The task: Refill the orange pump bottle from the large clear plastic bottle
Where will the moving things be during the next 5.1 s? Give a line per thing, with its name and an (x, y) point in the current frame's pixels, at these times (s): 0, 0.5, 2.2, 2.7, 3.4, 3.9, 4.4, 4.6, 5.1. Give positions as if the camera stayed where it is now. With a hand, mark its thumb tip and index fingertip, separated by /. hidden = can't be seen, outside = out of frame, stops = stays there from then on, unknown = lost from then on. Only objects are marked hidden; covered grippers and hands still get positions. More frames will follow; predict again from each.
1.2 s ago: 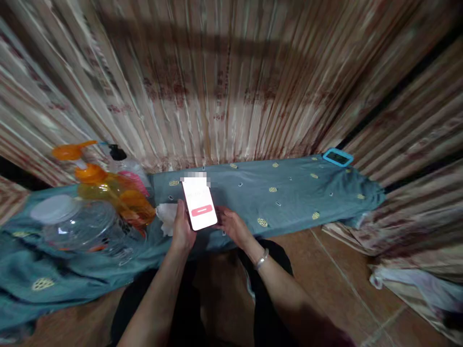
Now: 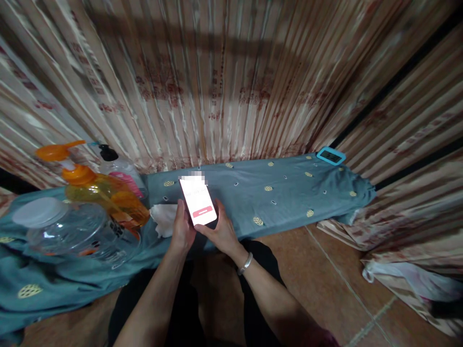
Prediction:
smartphone: (198, 200) (206, 197) (309, 181) (312, 184) stops
white cloth: (163, 220) (163, 220) (163, 220) (163, 220) (203, 219) (207, 213) (194, 216) (204, 207) (209, 219)
left hand: (180, 194)/(195, 195) (190, 191)/(203, 193) (185, 199)/(194, 200) (203, 211)/(203, 212) (118, 271)/(118, 258) (199, 215)/(184, 206) (182, 215)/(178, 210) (178, 217)/(169, 210) (118, 269)/(68, 260)
right hand: (189, 230)/(211, 199) (194, 224)/(215, 198) (304, 189)/(315, 189) (254, 191)/(261, 181) (198, 211)/(199, 220) (209, 214)/(207, 207) (201, 205)/(199, 207) (209, 201)/(206, 205) (210, 205)/(212, 192)

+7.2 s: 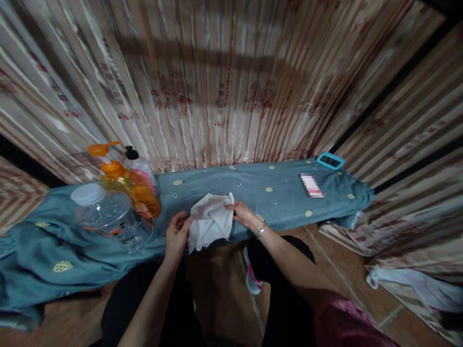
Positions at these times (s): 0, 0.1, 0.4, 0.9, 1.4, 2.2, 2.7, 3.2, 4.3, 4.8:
white cloth: (211, 221) (210, 220) (209, 226) (211, 227) (210, 219) (210, 211) (213, 216) (212, 216) (192, 211) (158, 222)
large clear plastic bottle: (114, 219) (114, 219) (114, 219) (114, 219) (114, 219) (114, 219) (114, 219) (114, 219) (128, 221) (133, 222)
white bottle cap: (88, 193) (88, 193) (88, 193) (88, 193) (88, 193) (88, 193) (88, 193) (88, 193) (88, 193) (113, 200)
left hand: (191, 217)/(185, 213) (191, 212)/(186, 209) (199, 220)/(199, 211) (195, 207)/(190, 210) (185, 209)/(173, 203) (182, 210)/(171, 200) unknown
right hand: (216, 206)/(224, 205) (217, 201)/(225, 202) (214, 233)/(209, 216) (214, 229)/(218, 227) (223, 198)/(230, 202) (241, 197)/(239, 185) (231, 207)/(238, 213) (204, 231)/(201, 228) (206, 209)/(203, 200) (154, 198)/(150, 197)

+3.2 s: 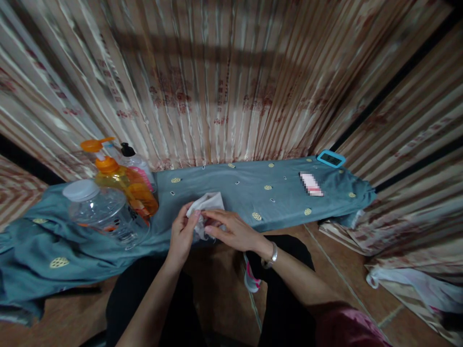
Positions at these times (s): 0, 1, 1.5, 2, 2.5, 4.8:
white cloth: (205, 212) (194, 207) (204, 205) stops
large clear plastic bottle: (109, 217) (125, 218) (130, 218) (125, 219) (122, 220) (121, 209)
white bottle cap: (80, 190) (80, 190) (108, 196) hidden hidden (232, 212)
orange bottle: (130, 188) (130, 188) (130, 188) (130, 188) (130, 188) (196, 190)
orange pump head with tube: (100, 155) (100, 155) (100, 155) (100, 155) (100, 155) (196, 157)
right hand: (200, 228)/(197, 225) (204, 206)/(201, 197) (149, 194)/(146, 193) (63, 207)/(108, 193) (77, 198)/(95, 192) (177, 177)/(188, 170)

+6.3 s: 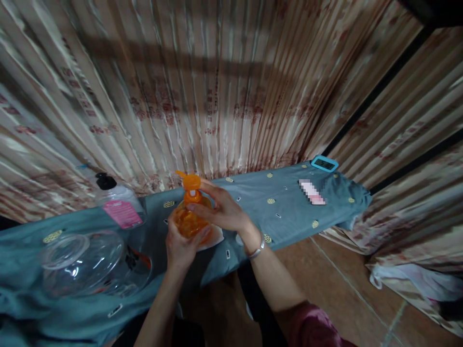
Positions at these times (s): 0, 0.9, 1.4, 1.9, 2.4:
orange pump head with tube: (192, 189) (191, 191) (192, 190) (205, 151) (229, 140)
right hand: (171, 212)/(179, 200) (172, 222)/(181, 198) (170, 218)/(181, 193) (171, 176)/(188, 172) (199, 158)/(211, 152)

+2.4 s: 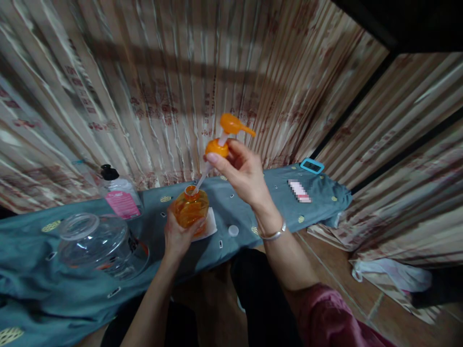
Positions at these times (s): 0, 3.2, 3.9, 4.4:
large clear plastic bottle: (105, 247) (246, 244) (236, 246) (243, 251)
orange pump head with tube: (224, 137) (247, 199) stops
left hand: (201, 216)/(178, 202) (200, 206)/(176, 182) (197, 219)/(184, 199) (203, 218)/(190, 200)
right hand: (199, 149)/(208, 147) (271, 262)/(249, 259) (261, 264)/(241, 258) (269, 272)/(251, 265)

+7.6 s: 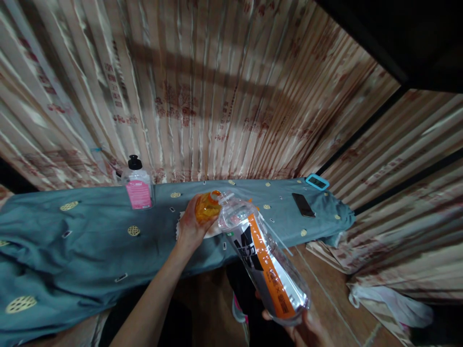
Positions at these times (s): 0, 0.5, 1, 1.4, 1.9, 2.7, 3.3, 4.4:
large clear plastic bottle: (264, 258) (263, 255) (262, 252) (259, 248) (254, 247) (254, 246) (259, 246) (258, 247)
left hand: (213, 215)/(201, 197) (209, 214)/(200, 196) (209, 214)/(201, 195) (208, 214)/(199, 195) (206, 213)/(198, 194) (207, 213)/(197, 188) (209, 206)/(204, 192) (211, 199)/(205, 189)

